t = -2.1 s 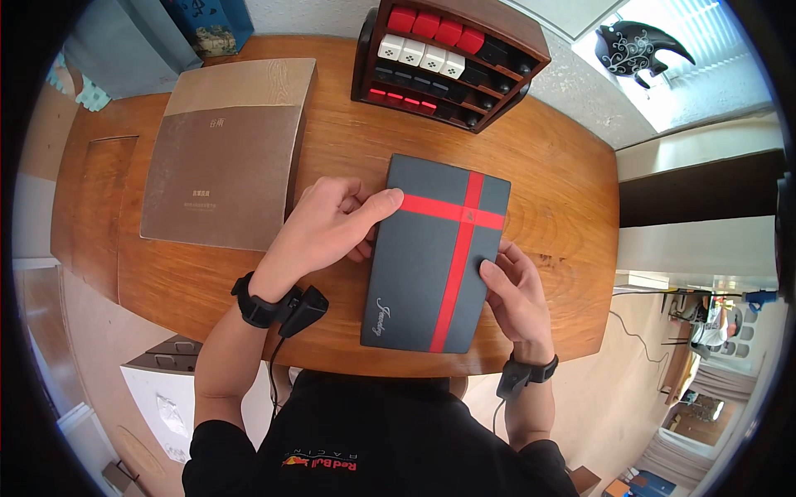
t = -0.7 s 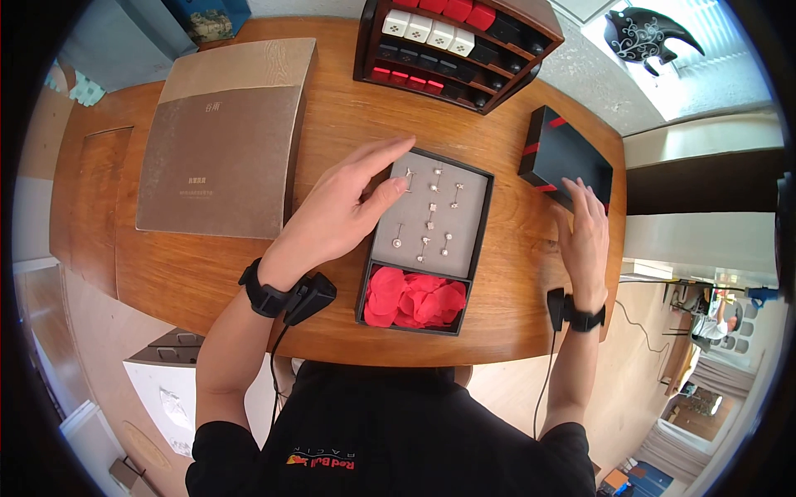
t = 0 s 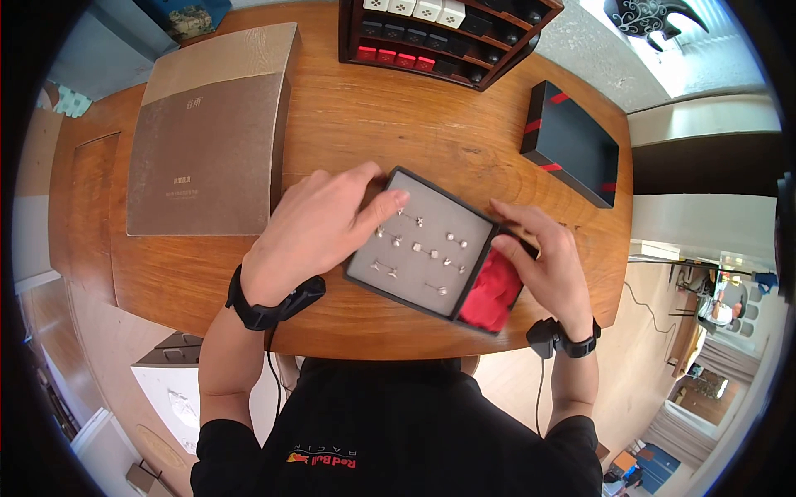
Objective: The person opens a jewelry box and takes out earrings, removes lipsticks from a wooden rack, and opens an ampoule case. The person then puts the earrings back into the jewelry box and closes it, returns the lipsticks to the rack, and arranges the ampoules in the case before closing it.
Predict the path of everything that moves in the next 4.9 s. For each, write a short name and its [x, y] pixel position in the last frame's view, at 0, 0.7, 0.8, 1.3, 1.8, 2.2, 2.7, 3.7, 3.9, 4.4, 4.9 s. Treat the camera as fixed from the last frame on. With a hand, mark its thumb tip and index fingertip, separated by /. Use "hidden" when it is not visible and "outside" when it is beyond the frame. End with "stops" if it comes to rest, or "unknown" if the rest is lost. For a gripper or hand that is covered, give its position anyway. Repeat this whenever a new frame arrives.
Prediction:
bunch of red petals: [493, 288] [494, 247] [495, 248] [496, 251] [498, 258] [497, 258] [535, 237] [561, 215] [545, 198] [552, 202] [521, 184]
left hand: [398, 197]/[379, 178] [369, 218]/[366, 205] [367, 226]/[363, 212] [358, 227]/[357, 217] [358, 232]/[357, 220] [366, 226]/[364, 211] [370, 227]/[364, 211] [367, 198]/[346, 193] stops
right hand: [492, 245]/[492, 209] [480, 205]/[470, 189] [481, 205]/[471, 188] [484, 209]/[472, 194] [486, 214]/[475, 200] [490, 284]/[490, 238] [520, 239]/[531, 224] [564, 195]/[567, 189] [555, 188]/[559, 167] [563, 191]/[571, 183] [541, 198]/[558, 193]

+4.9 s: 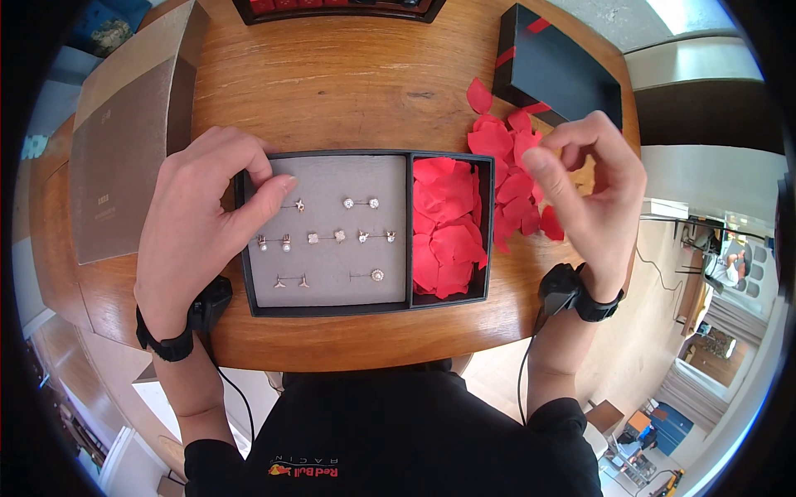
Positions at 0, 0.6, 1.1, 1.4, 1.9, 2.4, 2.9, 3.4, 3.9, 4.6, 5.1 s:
black jewelry box base with gray insert: [367, 231] [365, 244] [365, 247] [365, 247] [365, 247] [365, 247] [365, 247] [365, 247] [370, 256] [372, 285] [379, 283]
star stud earring: [298, 205] [298, 205] [322, 224] [322, 219] [283, 164] [274, 179] hidden hidden hidden hidden hidden
star stud earring: [291, 218] [291, 218] [291, 218] [291, 218] [291, 218] [290, 232] [294, 218] [295, 165] hidden hidden hidden
round crystal stud earring: [348, 203] [348, 203] [348, 203] [348, 203] [348, 203] [348, 203] [348, 203] [348, 203] [370, 229] [324, 194] [308, 162]
round crystal stud earring: [373, 203] [373, 203] [373, 203] [373, 203] [373, 203] [373, 203] [373, 203] [373, 203] [387, 227] [387, 265] [420, 204]
left hand: [278, 185]/[249, 184] [283, 229]/[276, 210] [301, 235]/[293, 224] [292, 217]/[281, 209] [278, 160]/[271, 164] [271, 243]/[266, 229] [273, 225]/[263, 222] [276, 162]/[266, 171] [339, 248]/[352, 229] [304, 203]/[302, 194] [291, 172]/[302, 162]
right hand: [526, 149]/[551, 141] [495, 178]/[472, 170] [494, 181]/[470, 173] [492, 182]/[473, 173] [489, 191]/[467, 184] unknown

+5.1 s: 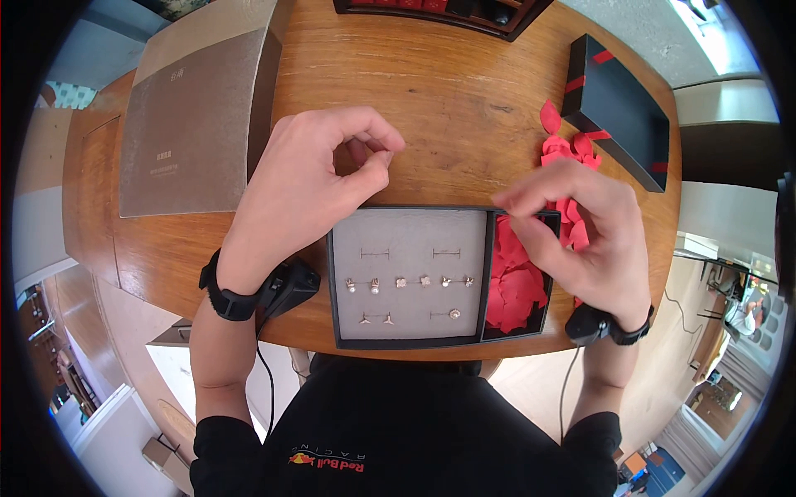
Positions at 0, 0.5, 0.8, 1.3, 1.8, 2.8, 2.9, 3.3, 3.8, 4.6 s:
round crystal stud earring: [396, 152] [397, 163] [412, 165] stops
round crystal stud earring: [500, 205] [442, 170] stops
pair of small gold stud earrings: [456, 281] [456, 281] [456, 281] [446, 279] [451, 293] [448, 157] stops
pair of square stud earrings: [413, 281] [413, 281] [413, 281] [413, 281] [413, 281] [413, 281] [413, 281] [403, 277] [407, 279] [457, 175]
left hand: [379, 158]/[389, 151] [378, 157]/[388, 146] [384, 157]/[396, 143] [406, 210]/[418, 193] [408, 211]/[407, 189] [389, 205]/[364, 194] [387, 205]/[364, 194] [377, 218]/[382, 189] stops
right hand: [523, 219]/[521, 207] [460, 162]/[452, 154] [480, 224]/[472, 206] [468, 301]/[457, 277] [466, 303]/[472, 291] [448, 152]/[443, 145] [453, 185]/[444, 172] [437, 290]/[417, 270] [449, 286]/[429, 269] [478, 159]/[470, 156]

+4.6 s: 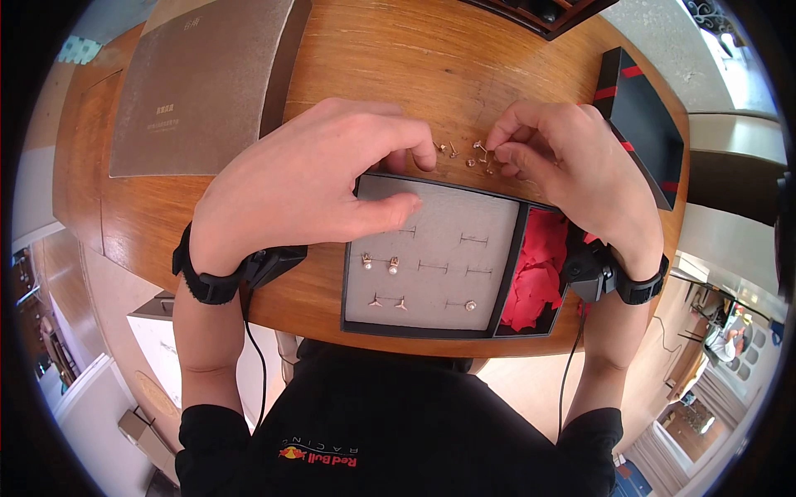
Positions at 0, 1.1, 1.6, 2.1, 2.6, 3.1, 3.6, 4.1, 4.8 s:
pair of pearl earrings: [379, 263] [391, 274] [386, 275] [380, 270] [394, 250] [416, 139] stops
left hand: [402, 203]/[411, 166] [366, 279]/[377, 265] [351, 286]/[363, 275] [348, 296]/[360, 290] [361, 262]/[382, 252] [396, 136]/[398, 129] [392, 141]/[398, 131] [364, 323]/[375, 310] [349, 311]/[369, 309]
right hand: [512, 151]/[502, 147] [492, 294]/[459, 249] [491, 294]/[458, 248] [493, 293]/[460, 250] [498, 294]/[466, 251] [500, 308]/[460, 247] [496, 300]/[458, 249] [489, 315]/[485, 302] [465, 307]/[462, 290]

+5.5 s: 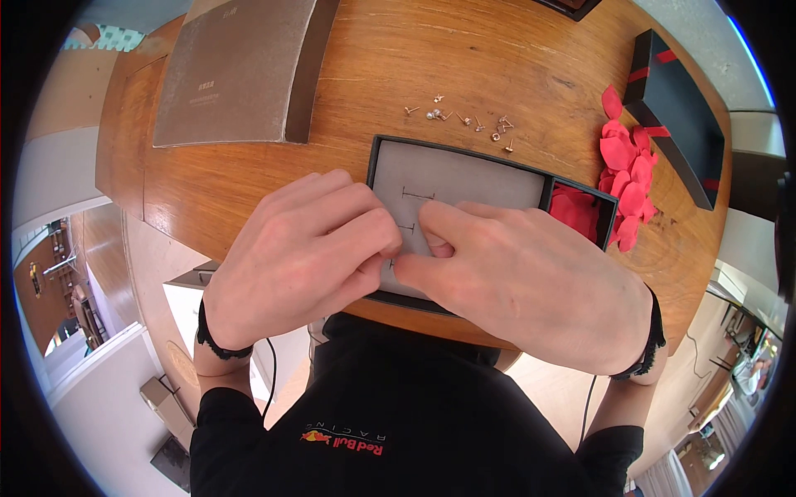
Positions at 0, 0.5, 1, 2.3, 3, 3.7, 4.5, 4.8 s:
pair of whale-tail stud earrings: [393, 258] [395, 252] [402, 260] [390, 245] [412, 233] [460, 113] [441, 97] [441, 97]
left hand: [372, 254]/[371, 249] [383, 261]/[388, 240] [376, 258]/[380, 240] [352, 254]/[368, 243] [358, 252]/[369, 244] [445, 111]/[444, 101] [431, 79]/[426, 77] [419, 80]/[421, 78]
right hand: [460, 286]/[428, 270] [459, 277]/[431, 262] [466, 273]/[452, 256] [497, 262]/[468, 243] [499, 276]/[474, 252] [544, 134]/[519, 126] [548, 151]/[521, 143] [545, 156]/[504, 138]

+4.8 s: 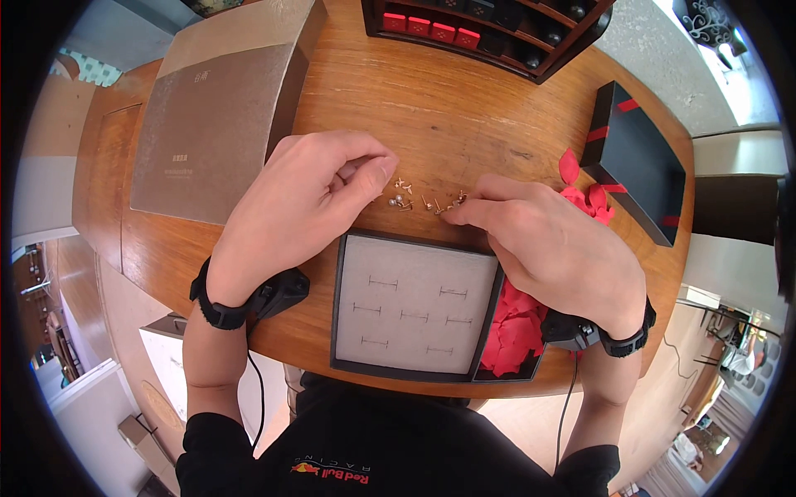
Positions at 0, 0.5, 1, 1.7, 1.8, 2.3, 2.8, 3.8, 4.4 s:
left hand: [382, 170]/[384, 163] [397, 180]/[412, 177] [402, 183]/[417, 181] [402, 179]/[421, 182] [399, 174]/[419, 177] [395, 172]/[417, 176] [395, 177]/[412, 178] [386, 177]/[398, 178] [407, 215]/[395, 213]
right hand: [500, 234]/[462, 220] [510, 213]/[474, 201] [490, 219]/[455, 201] [502, 215]/[464, 199] [506, 205]/[471, 186] [502, 214]/[463, 191] [499, 222]/[460, 205] [512, 213]/[486, 198] [581, 367]/[612, 330]

